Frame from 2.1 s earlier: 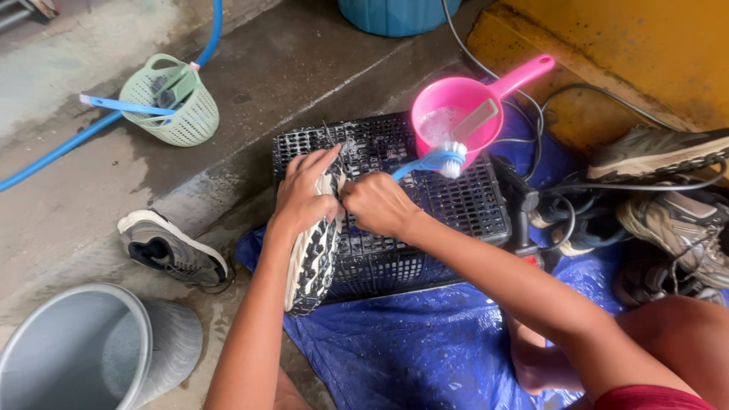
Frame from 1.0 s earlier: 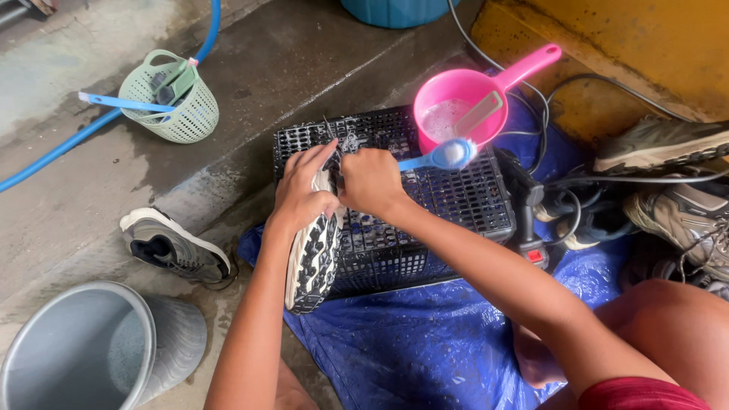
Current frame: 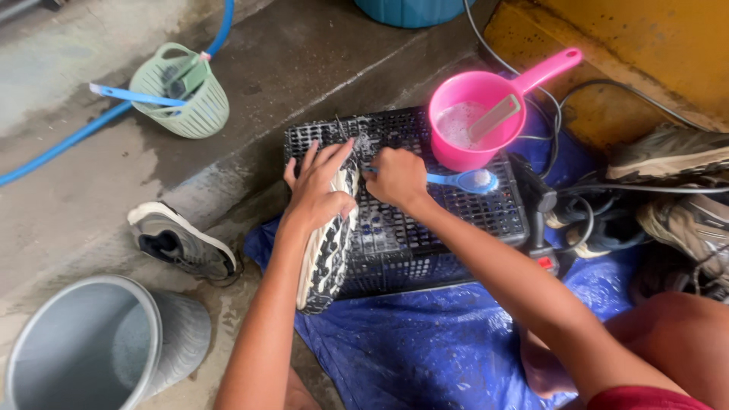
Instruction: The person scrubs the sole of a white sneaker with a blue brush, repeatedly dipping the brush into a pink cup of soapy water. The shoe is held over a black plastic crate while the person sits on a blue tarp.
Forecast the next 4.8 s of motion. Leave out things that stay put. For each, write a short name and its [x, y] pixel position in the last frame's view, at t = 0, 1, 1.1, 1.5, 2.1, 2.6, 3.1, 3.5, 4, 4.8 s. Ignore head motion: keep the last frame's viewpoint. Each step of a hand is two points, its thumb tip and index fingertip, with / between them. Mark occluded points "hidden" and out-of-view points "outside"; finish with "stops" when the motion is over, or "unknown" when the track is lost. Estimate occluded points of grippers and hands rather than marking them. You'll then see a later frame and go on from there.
blue brush with white bristles: [435, 179] [436, 178] [436, 180] [434, 185] [431, 181] [430, 177] [425, 171] [427, 161] [422, 153] [423, 153]
right hand: [370, 177]/[380, 173] [360, 176]/[363, 175] [364, 172]/[366, 169] [360, 181]/[359, 174] [360, 182]/[366, 181] [358, 180]/[365, 176] [358, 170]/[365, 168] [359, 174]/[368, 173] stops

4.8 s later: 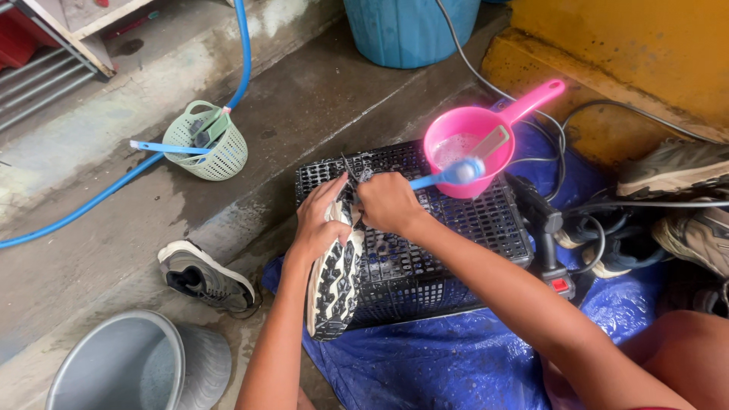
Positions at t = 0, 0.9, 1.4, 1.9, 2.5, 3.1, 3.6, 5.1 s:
blue brush with white bristles: [423, 182] [425, 184] [425, 185] [424, 188] [519, 169] [525, 149] [503, 157] [429, 186]
right hand: [367, 207]/[375, 205] [365, 205]/[373, 202] [370, 203]/[375, 203] [369, 212]/[372, 209] [447, 159]/[454, 152] [453, 170]/[439, 158] [425, 170]/[433, 149] [370, 206]/[372, 202]

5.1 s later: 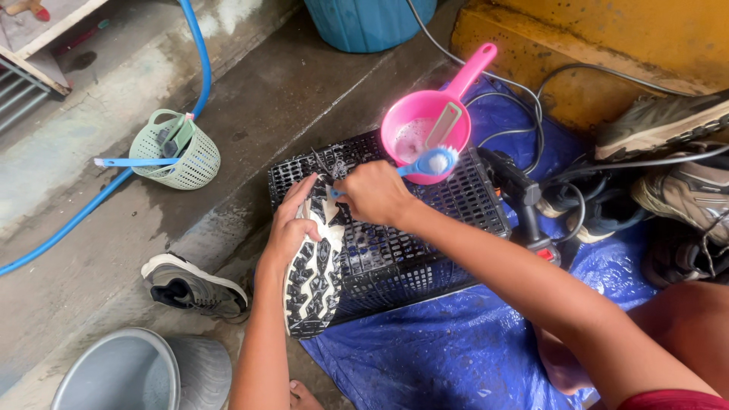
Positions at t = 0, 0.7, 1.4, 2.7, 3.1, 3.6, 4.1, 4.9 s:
blue brush with white bristles: [402, 171] [398, 164] [408, 173] [394, 170] [396, 170] [409, 164] [423, 156] [459, 118]
left hand: [317, 239]/[317, 176] [317, 238]/[317, 176] [317, 238]/[317, 176] [317, 236]/[317, 176] [318, 235]/[317, 174] [327, 232]/[318, 171] [350, 225]/[336, 176] [339, 231]/[329, 174]
right hand: [344, 199]/[346, 194] [345, 198]/[351, 194] [341, 195]/[347, 192] [340, 205]/[336, 202] [345, 199]/[332, 198] [365, 200]/[360, 195] [358, 192]/[363, 190] [386, 143]/[396, 139]

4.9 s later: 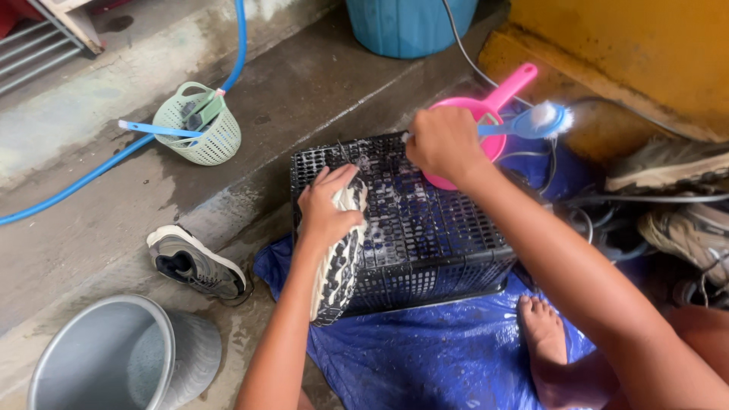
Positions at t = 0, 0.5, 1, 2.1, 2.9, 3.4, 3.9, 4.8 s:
blue brush with white bristles: [492, 130] [507, 141] [440, 197] [430, 199] [423, 186] stops
left hand: [359, 224]/[356, 167] [339, 222]/[337, 164] [338, 222]/[336, 165] [340, 221]/[340, 164] stops
right hand: [416, 144]/[426, 142] [440, 167]/[442, 167] [368, 191]/[367, 188] [362, 211]/[370, 213] stops

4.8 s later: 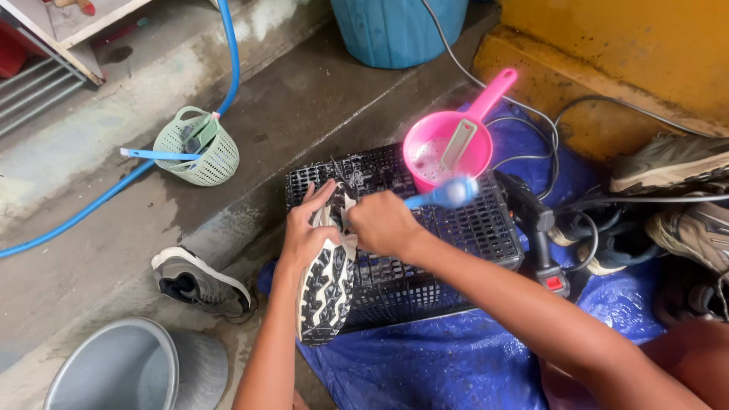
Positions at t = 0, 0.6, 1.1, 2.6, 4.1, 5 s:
blue brush with white bristles: [415, 202] [415, 203] [415, 192] [435, 185] [442, 129] [436, 159]
left hand: [338, 240]/[336, 185] [337, 240]/[336, 185] [338, 240]/[334, 185] [354, 233]/[346, 186] [355, 237]/[346, 194] [348, 234]/[341, 204]
right hand: [356, 232]/[365, 228] [358, 229]/[365, 229] [356, 221]/[364, 216] [366, 206]/[368, 201] [387, 181]/[386, 163] [363, 196]/[364, 189]

